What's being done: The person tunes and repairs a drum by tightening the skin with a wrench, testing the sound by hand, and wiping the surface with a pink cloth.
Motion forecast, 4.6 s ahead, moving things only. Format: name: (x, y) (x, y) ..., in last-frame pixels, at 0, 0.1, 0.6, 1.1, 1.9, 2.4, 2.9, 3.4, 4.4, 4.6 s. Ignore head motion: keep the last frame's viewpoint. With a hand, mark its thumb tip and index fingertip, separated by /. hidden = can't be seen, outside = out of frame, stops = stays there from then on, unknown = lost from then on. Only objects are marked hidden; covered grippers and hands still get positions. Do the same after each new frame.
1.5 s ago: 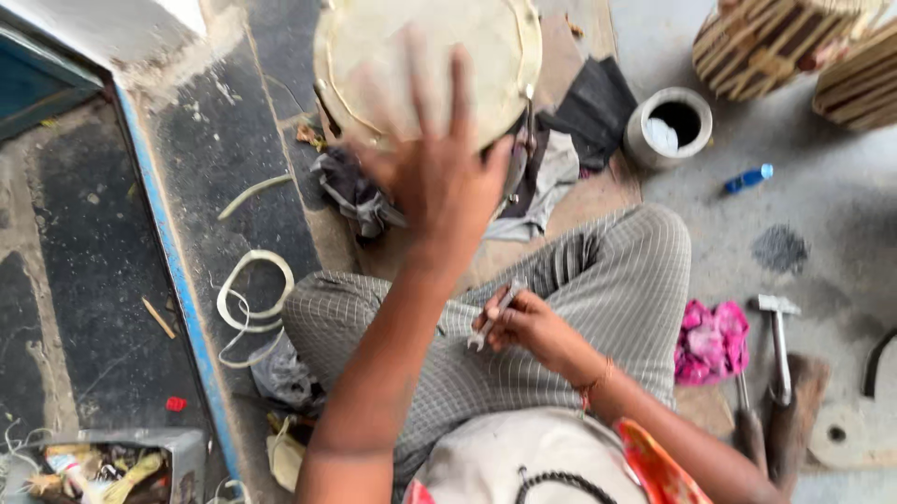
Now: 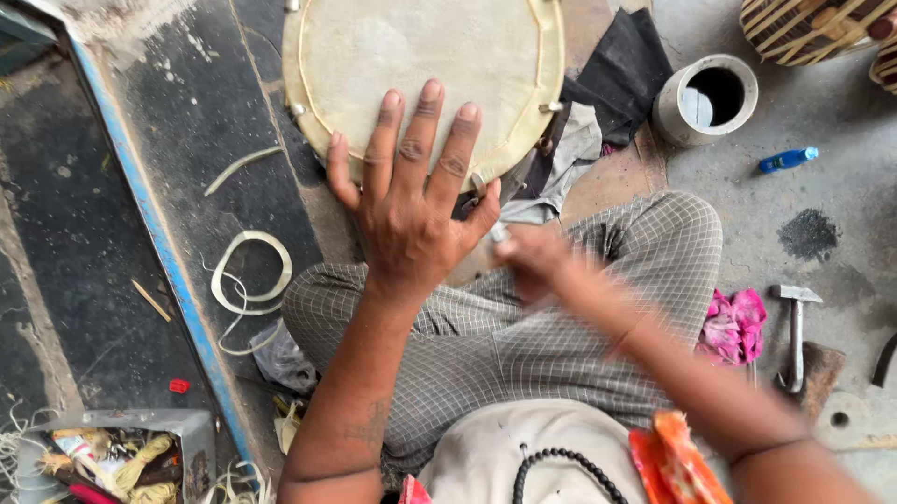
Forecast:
black drum with cream skin head: (423, 67) (426, 78) (445, 127) (445, 127) (445, 127) (436, 81) (426, 83) stops
small silver wrench: (502, 238) (528, 220) (520, 276) (509, 282) (463, 257) (530, 233) (487, 296) (468, 278) (495, 283) (502, 293)
left hand: (497, 173)/(472, 110) (496, 185)/(472, 118) (595, 413)/(591, 350) (495, 402)/(485, 328) (521, 197)/(466, 104) (502, 176)/(474, 115) (487, 208)/(422, 118) (510, 213)/(455, 111) (500, 206)/(446, 125) (487, 211)/(435, 122)
right hand: (500, 235)/(492, 248) (527, 227)/(530, 252) (520, 277)/(524, 303) (508, 291)/(493, 291) (452, 268)/(447, 257) (518, 239)/(513, 254) (479, 295)/(483, 308) (466, 269)/(459, 265) (493, 286)/(492, 305) (499, 301)/(481, 300)

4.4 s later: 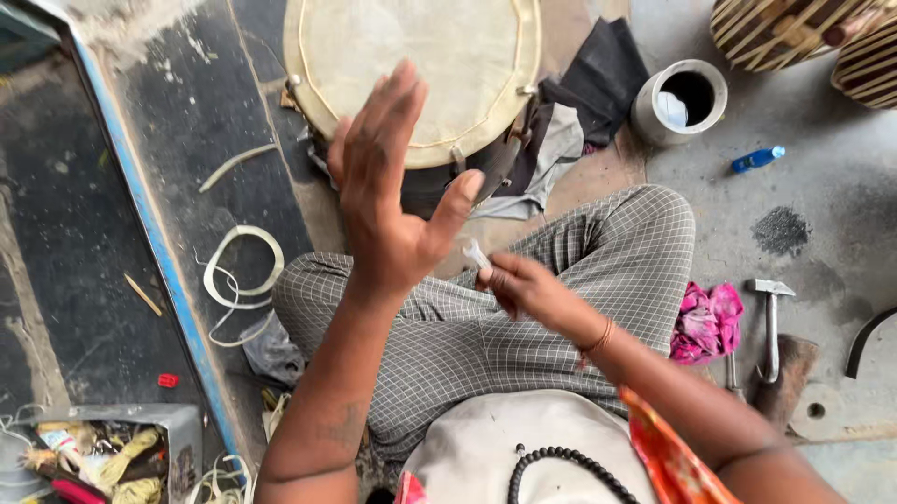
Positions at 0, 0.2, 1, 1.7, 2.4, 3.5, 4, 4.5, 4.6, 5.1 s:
black drum with cream skin head: (413, 63) (413, 63) (420, 60) (413, 56) (425, 46) (444, 72) (424, 69) (418, 68) (418, 61) (415, 52)
small silver wrench: (485, 269) (491, 279) (486, 268) (482, 258) (504, 267) (513, 265) (467, 279) hidden hidden hidden
left hand: (489, 189)/(438, 107) (477, 195)/(426, 105) (501, 159)/(467, 89) (481, 164)/(449, 94) (504, 163)/(424, 71) (441, 193)/(353, 68) (515, 183)/(470, 79) (503, 155)/(471, 104) (502, 153)/(471, 103) (503, 143)/(471, 97)
right hand: (483, 272)/(482, 291) (488, 286)/(471, 286) (429, 218)/(419, 205) (478, 252)/(490, 280) (491, 265)/(495, 286) (505, 264)/(493, 265) (473, 239)/(461, 238) (464, 223)/(449, 219) (470, 231)/(454, 226) (469, 238)/(456, 224)

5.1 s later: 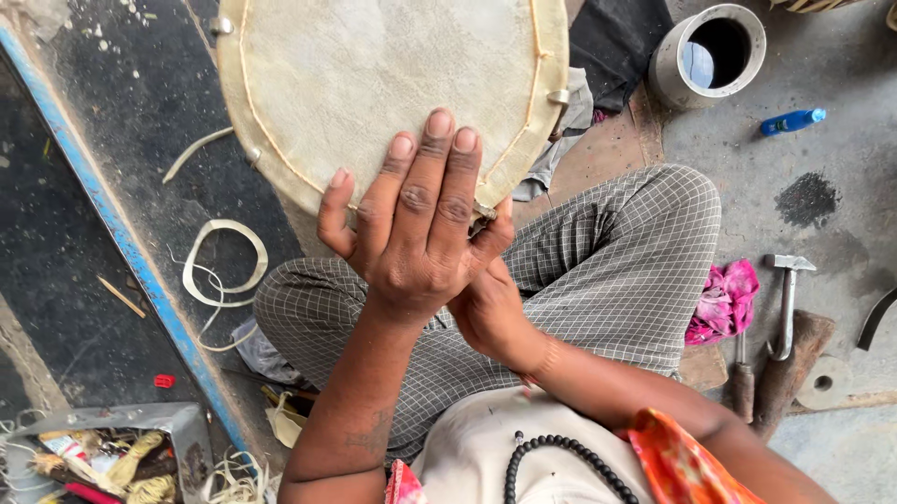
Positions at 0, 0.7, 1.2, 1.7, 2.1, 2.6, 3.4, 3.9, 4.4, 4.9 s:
black drum with cream skin head: (392, 77) (385, 98) (404, 140) (409, 65) (398, 80) (405, 101) (399, 108) (411, 41) (405, 51) (404, 81)
small silver wrench: hidden (501, 299) (515, 277) (492, 273) (472, 269) (525, 249) (515, 279) (498, 263) (483, 248) (515, 253)
left hand: (510, 194)/(470, 135) (497, 246)/(434, 175) (452, 271)/(331, 220) (531, 204)/(468, 119) (498, 184)/(459, 140) (504, 206)/(467, 161) (463, 269)/(334, 198) (536, 187)/(471, 91) (514, 179)/(475, 119) (521, 216)/(472, 142)
right hand: (466, 262)/(451, 244) (502, 302)/(477, 288) (510, 281)/(490, 267) (451, 250)/(441, 229) (446, 285)/(451, 267) (544, 295)/(544, 271) (504, 285)/(492, 280) (444, 229)/(434, 200) (456, 262)/(461, 245) (493, 278)/(498, 271)

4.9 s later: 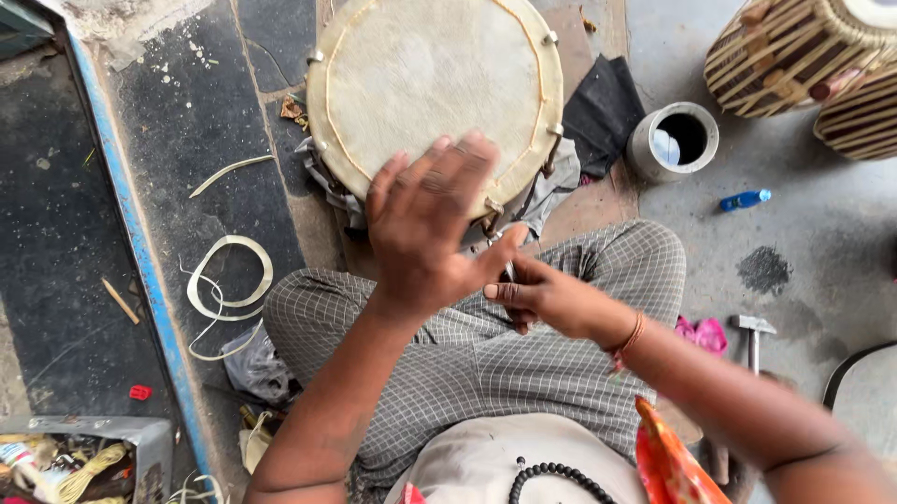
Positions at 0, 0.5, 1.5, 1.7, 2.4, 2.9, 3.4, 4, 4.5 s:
black drum with cream skin head: (433, 109) (422, 115) (436, 82) (431, 88) (426, 90) (416, 61) (425, 71) (426, 32) (448, 59)
small silver wrench: (509, 276) (528, 298) (465, 293) (451, 292) (520, 262) (521, 281) (529, 291) (514, 292) (503, 272)
left hand: (518, 222)/(482, 155) (439, 247)/(348, 154) (529, 193)/(489, 121) (511, 182)/(489, 131) (516, 187)/(491, 132) (480, 219)/(389, 117) (426, 187)/(361, 86) (384, 107)/(379, 13) (482, 172)/(417, 72)
right hand: (490, 296)/(493, 293) (521, 305)/(499, 287) (460, 238)/(447, 225) (462, 249)/(452, 241) (510, 289)/(506, 267) (505, 303)/(508, 302) (506, 300)/(512, 301) (493, 307)/(495, 306) (501, 281)/(480, 260)

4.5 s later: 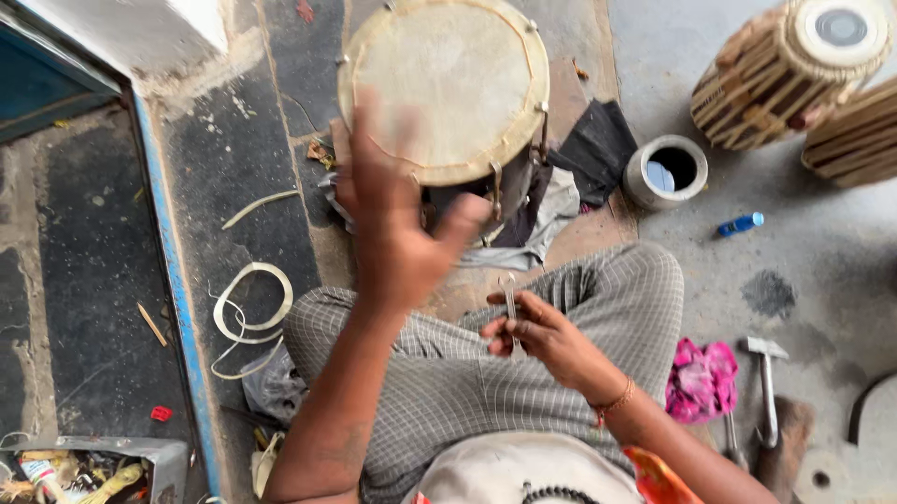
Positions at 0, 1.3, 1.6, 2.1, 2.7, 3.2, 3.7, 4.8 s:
black drum with cream skin head: (444, 101) (444, 101) (450, 106) (434, 113) (439, 130) (440, 127) (448, 112) (447, 110)
small silver wrench: (512, 314) (466, 316) (474, 321) (476, 339) (486, 347) (484, 350) (483, 366) hidden
left hand: (488, 213)/(434, 130) (472, 222)/(411, 137) (418, 184)/(367, 103) (446, 228)/(416, 152) (407, 218)/(344, 121) (490, 247)/(441, 168) (428, 198)/(405, 96) (490, 213)/(470, 145)
right hand: (510, 321)/(489, 303) (460, 315)/(456, 320) (469, 316)/(463, 321) (473, 330)/(467, 333) (480, 342)/(475, 347) (481, 351)/(477, 357) (478, 356)/(474, 361) (435, 252)/(427, 240)

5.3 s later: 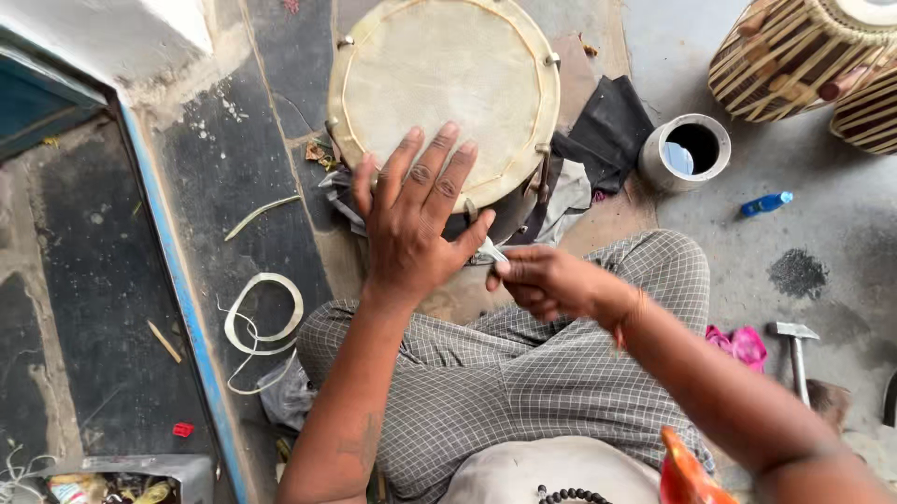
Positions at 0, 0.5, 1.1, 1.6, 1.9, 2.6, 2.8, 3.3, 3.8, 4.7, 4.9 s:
black drum with cream skin head: (443, 104) (458, 104) (458, 104) (456, 98) (455, 104) (456, 100) (456, 100) (455, 87) (454, 92) outside outside
small silver wrench: (505, 262) (483, 286) (459, 266) (490, 268) (510, 269) (485, 287) (448, 284) (477, 321) (503, 354) (579, 389) (579, 389)
left hand: (494, 204)/(474, 138) (461, 215)/(406, 123) (521, 218)/(488, 124) (510, 200)/(487, 135) (509, 207)/(480, 135) (483, 232)/(403, 137) (521, 220)/(490, 117) (510, 188)/(490, 128) (513, 203)/(467, 123) outside outside
right hand: (508, 259)/(500, 280) (477, 293)/(461, 285) (458, 261)/(445, 258) (467, 249)/(459, 257) (508, 267)/(506, 292) (477, 289)/(474, 295) (449, 259)/(439, 250) (478, 242)/(462, 246) (484, 343)/(502, 360) (645, 62)/outside (673, 43)/outside

